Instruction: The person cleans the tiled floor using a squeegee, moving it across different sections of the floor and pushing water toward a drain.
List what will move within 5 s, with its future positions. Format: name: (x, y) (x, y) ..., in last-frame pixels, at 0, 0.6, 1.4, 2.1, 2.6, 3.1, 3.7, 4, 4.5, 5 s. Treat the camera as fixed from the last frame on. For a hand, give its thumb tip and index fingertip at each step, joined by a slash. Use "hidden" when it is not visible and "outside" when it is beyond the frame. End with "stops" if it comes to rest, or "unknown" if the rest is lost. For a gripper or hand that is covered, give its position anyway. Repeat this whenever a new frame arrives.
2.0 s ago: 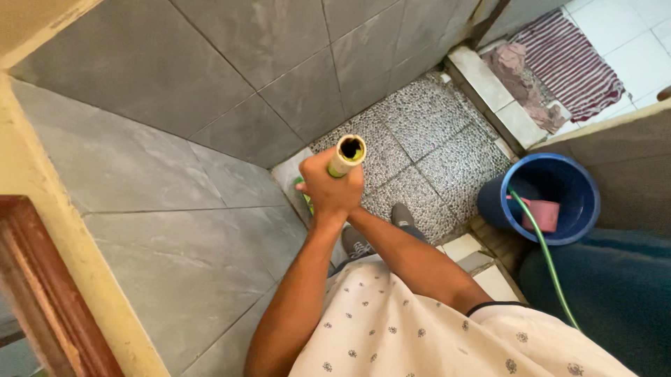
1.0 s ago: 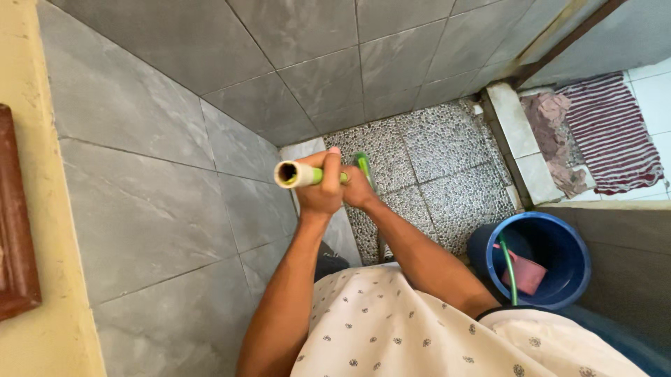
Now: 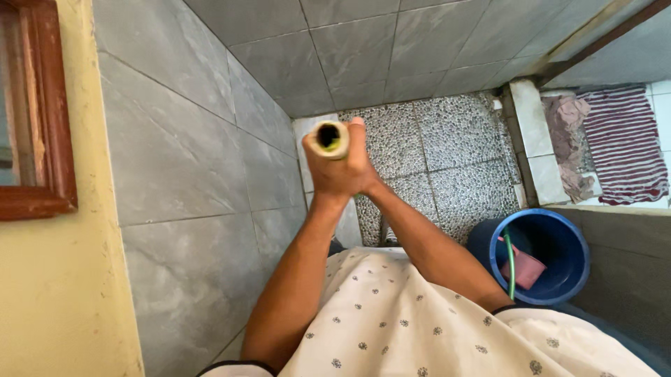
green long-handled floor squeegee: (330, 150) (349, 165) (346, 162) (346, 162) (366, 171) (393, 161) (397, 137) (377, 139) (375, 103) (321, 103)
left hand: (359, 126)/(354, 150) (333, 132)/(338, 159) (373, 140)/(369, 162) (373, 143)/(369, 169) (353, 139)/(354, 169) (415, 153)/(404, 166) (413, 125)/(404, 139) (396, 120)/(390, 140) (383, 92)/(372, 103) (328, 75)/(324, 102)
right hand: (336, 161)/(331, 157) (351, 174)/(352, 170) (348, 170)/(346, 170) (354, 173)/(355, 169) (369, 175)/(374, 173) (356, 173)/(360, 168) (355, 162)/(352, 155) (367, 160)/(374, 157) (331, 136)/(328, 131) (332, 134)/(346, 130)

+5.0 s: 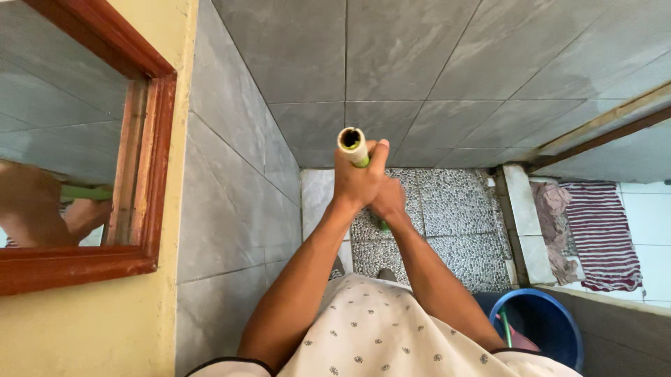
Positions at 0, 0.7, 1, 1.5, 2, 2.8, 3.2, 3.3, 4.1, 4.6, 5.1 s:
green long-handled floor squeegee: (361, 160) (339, 150) (378, 137) (357, 169) (372, 162) (361, 154) (366, 152) (376, 157) (385, 168) (357, 161) (363, 164)
left hand: (386, 144)/(378, 168) (366, 132)/(355, 156) (397, 134)/(385, 145) (360, 138)/(350, 163) (395, 154)/(384, 166) (387, 141)/(374, 157) (389, 142)/(380, 156) (398, 149)/(386, 159) (404, 162)/(391, 170) (386, 146)/(373, 169) (391, 153)/(378, 171)
right hand: (361, 185)/(372, 182) (350, 172)/(359, 171) (333, 168)/(332, 162) (353, 175)/(359, 172) (345, 174)/(351, 167) (350, 175)/(356, 172) (336, 178)/(342, 166) (336, 184)/(342, 168) (337, 191)/(345, 180) (363, 185)/(371, 175) (357, 189)/(368, 183)

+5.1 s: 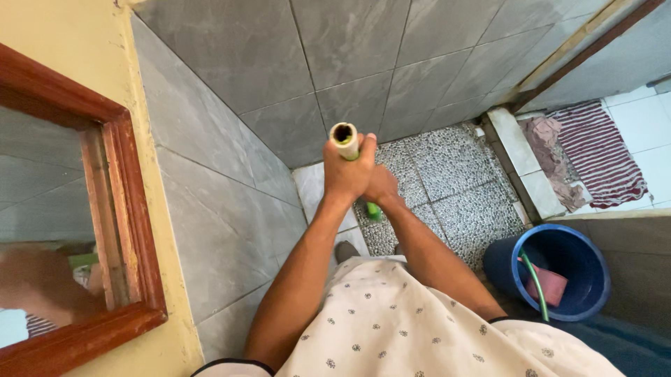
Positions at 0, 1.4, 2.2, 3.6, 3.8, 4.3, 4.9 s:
green long-handled floor squeegee: (350, 154) (373, 149) (400, 141) (439, 132) (439, 131) (433, 120) (440, 115)
left hand: (372, 136)/(364, 157) (393, 134)/(386, 148) (431, 123)/(421, 139) (488, 107)/(472, 125) (463, 96)/(452, 120) (478, 95)/(464, 110) (479, 93)/(466, 105)
right hand: (351, 180)/(361, 171) (354, 170)/(361, 161) (379, 166)/(384, 158) (412, 154)/(416, 150) (421, 138)/(424, 137) (402, 138)/(404, 130) (403, 133)/(400, 130)

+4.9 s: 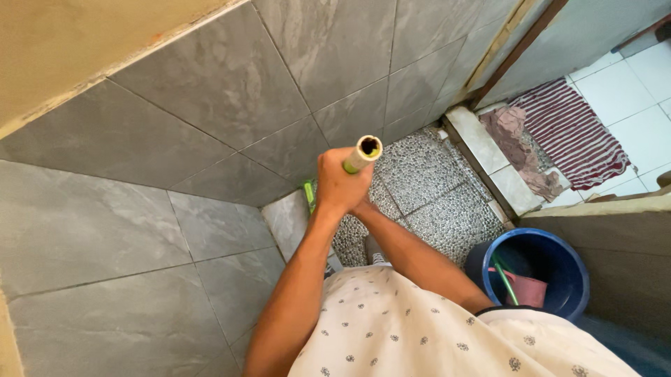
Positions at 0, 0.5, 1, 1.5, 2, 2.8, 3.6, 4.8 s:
green long-handled floor squeegee: (351, 165) (350, 170) (353, 175) (351, 161) (336, 176) (338, 178) (343, 184) (371, 164)
left hand: (369, 154)/(360, 166) (349, 148)/(346, 174) (349, 148)/(346, 170) (404, 215)/(384, 206) (406, 238)/(413, 226) (383, 237)/(400, 220) (364, 168)/(354, 186) (386, 160)/(380, 173)
right hand: (328, 180)/(328, 175) (345, 175)/(353, 172) (353, 179)/(356, 174) (350, 175)/(357, 174) (337, 183)/(342, 180) (340, 186)/(345, 183) (348, 184)/(353, 179) (344, 193)/(350, 176)

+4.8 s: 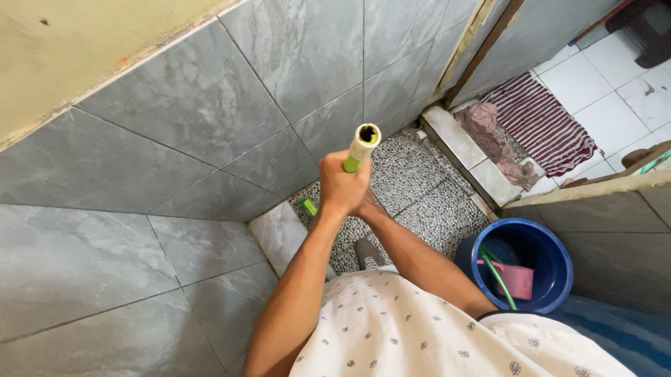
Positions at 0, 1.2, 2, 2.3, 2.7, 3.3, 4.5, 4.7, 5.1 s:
green long-handled floor squeegee: (351, 163) (329, 181) (391, 175) (422, 194) (454, 193) (466, 207) (446, 154) (437, 178) (410, 168)
left hand: (364, 157)/(359, 171) (347, 164)/(343, 183) (395, 143)/(383, 156) (452, 154)/(428, 179) (506, 184)/(470, 197) (512, 215)/(485, 213) (469, 161)/(448, 168) (453, 186)/(440, 182) (464, 132)/(434, 144)
right hand: (329, 195)/(334, 177) (335, 194)/(340, 187) (389, 180)/(394, 177) (411, 195)/(419, 197) (427, 178)/(431, 179) (436, 185)/(435, 178) (405, 168)/(410, 172) (416, 157)/(418, 149) (401, 172)/(409, 181)

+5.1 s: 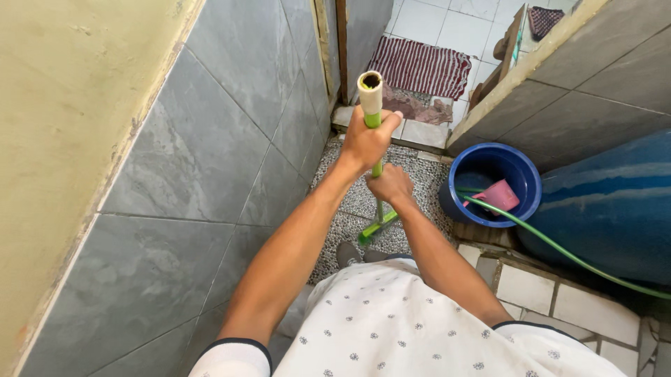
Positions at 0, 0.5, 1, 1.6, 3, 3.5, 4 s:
green long-handled floor squeegee: (376, 169) (415, 129) (422, 173) (403, 160) (366, 139) (370, 144) (362, 171)
left hand: (399, 116)/(385, 141) (440, 128)/(432, 139) (442, 174)/(431, 177) (424, 162)/(415, 169) (376, 141)/(367, 146) (388, 138)/(378, 151) (382, 160)/(369, 177)
right hand: (368, 175)/(378, 176) (374, 144)/(378, 138) (380, 155)/(377, 145) (368, 157)/(370, 149) (323, 201)/(322, 186) (324, 182)/(323, 172) (339, 173)/(336, 171)

